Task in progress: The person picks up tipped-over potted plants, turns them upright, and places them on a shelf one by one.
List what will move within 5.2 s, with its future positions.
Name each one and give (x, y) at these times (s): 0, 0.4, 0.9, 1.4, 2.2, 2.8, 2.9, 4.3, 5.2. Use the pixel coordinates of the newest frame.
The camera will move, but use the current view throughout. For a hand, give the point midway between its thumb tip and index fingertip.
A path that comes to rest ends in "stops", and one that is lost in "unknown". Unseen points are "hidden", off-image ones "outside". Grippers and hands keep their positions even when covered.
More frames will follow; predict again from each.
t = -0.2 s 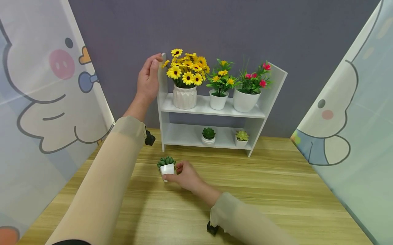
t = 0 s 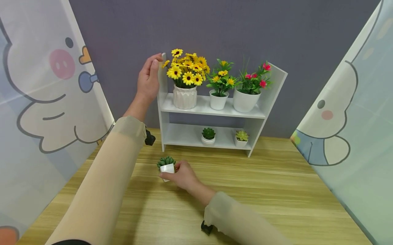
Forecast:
green succulent in square white pot: (167, 167) (167, 167) (168, 167) (169, 169) (176, 171) (178, 171) (178, 171) (179, 168) (180, 142)
right hand: (165, 175) (165, 174) (166, 173) (170, 176) (178, 179) (180, 180) (180, 180) (179, 175) (182, 145)

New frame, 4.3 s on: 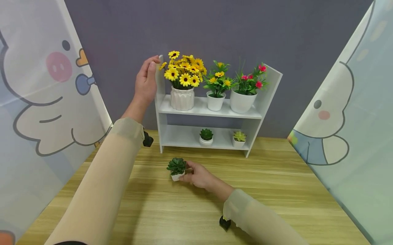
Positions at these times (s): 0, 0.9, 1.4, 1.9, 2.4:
green succulent in square white pot: (177, 169) (177, 143) (180, 138) (180, 136) (179, 135)
right hand: (177, 176) (180, 146) (182, 141) (181, 139) (180, 137)

